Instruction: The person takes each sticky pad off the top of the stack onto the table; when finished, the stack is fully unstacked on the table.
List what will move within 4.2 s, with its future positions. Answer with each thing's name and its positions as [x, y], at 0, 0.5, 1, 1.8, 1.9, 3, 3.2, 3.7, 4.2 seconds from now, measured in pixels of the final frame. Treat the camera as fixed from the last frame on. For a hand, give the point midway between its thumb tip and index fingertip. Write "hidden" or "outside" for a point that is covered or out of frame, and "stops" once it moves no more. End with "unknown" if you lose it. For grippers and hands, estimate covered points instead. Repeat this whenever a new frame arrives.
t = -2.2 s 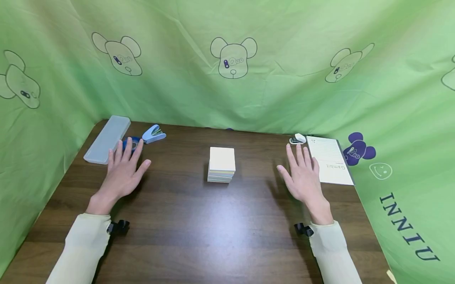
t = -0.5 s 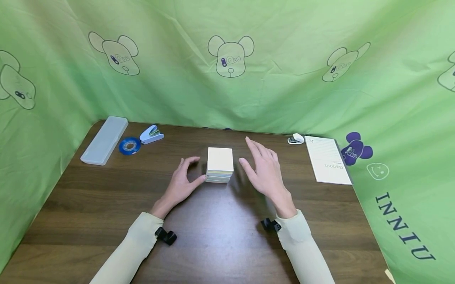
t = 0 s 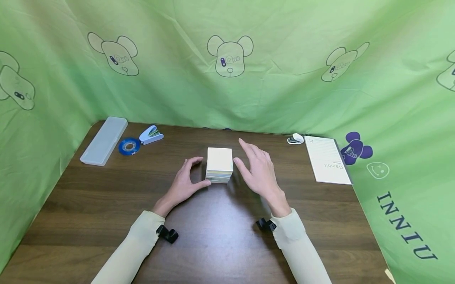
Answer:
right hand: [240, 149] [237, 152] [231, 157] [229, 159] [229, 159] [224, 160] [225, 161] stops

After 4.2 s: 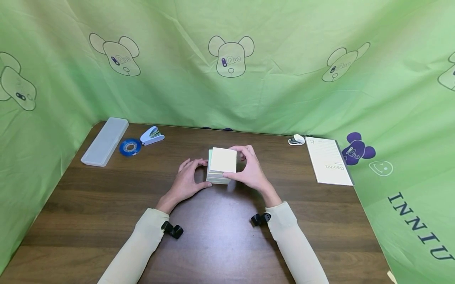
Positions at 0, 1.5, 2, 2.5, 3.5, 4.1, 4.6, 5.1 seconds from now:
cream sticky note pad: [224, 160] [234, 154] [245, 149] [249, 148] [247, 147] stops
right hand: [229, 163] [241, 158] [252, 152] [256, 150] [254, 149] [251, 147] stops

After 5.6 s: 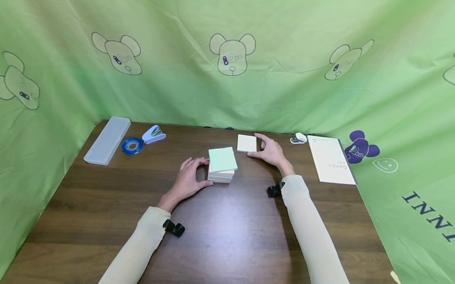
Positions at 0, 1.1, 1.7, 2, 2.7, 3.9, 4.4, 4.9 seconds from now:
right hand: [254, 143] [254, 146] [251, 145] [246, 146] [231, 156] [224, 162] stops

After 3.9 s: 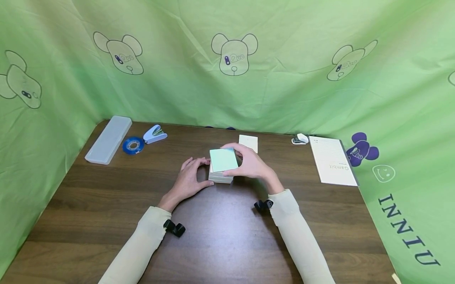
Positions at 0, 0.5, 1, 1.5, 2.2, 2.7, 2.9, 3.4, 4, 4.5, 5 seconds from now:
mint green sticky note pad: [224, 160] [224, 160] [226, 159] [234, 156] [249, 153] [257, 153] [259, 153] [267, 152] [270, 153] [270, 152] [269, 148]
right hand: [225, 162] [225, 163] [226, 162] [235, 159] [252, 155] [259, 154] [262, 155] [270, 153] [273, 154] [273, 153] [271, 149]

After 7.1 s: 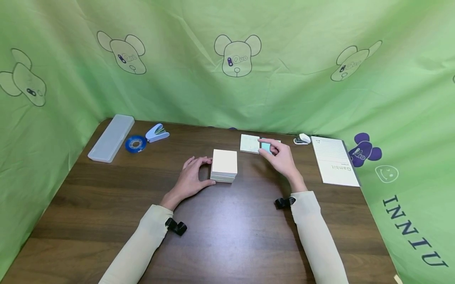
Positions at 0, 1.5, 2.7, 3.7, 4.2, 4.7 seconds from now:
pale yellow sticky note pad: [225, 161] [225, 161] [225, 162] [241, 156] [250, 156] [260, 157]
right hand: [263, 146] [230, 161] [228, 166] [243, 158] [253, 159] [263, 159]

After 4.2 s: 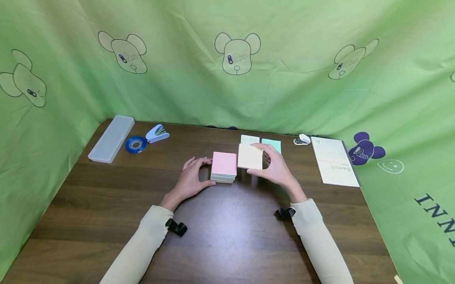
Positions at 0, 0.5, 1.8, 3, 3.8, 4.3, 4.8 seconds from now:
pale yellow sticky note pad: [250, 156] [260, 157] [292, 154] [299, 157] stops
right hand: [253, 159] [263, 159] [297, 155] [305, 159] stops

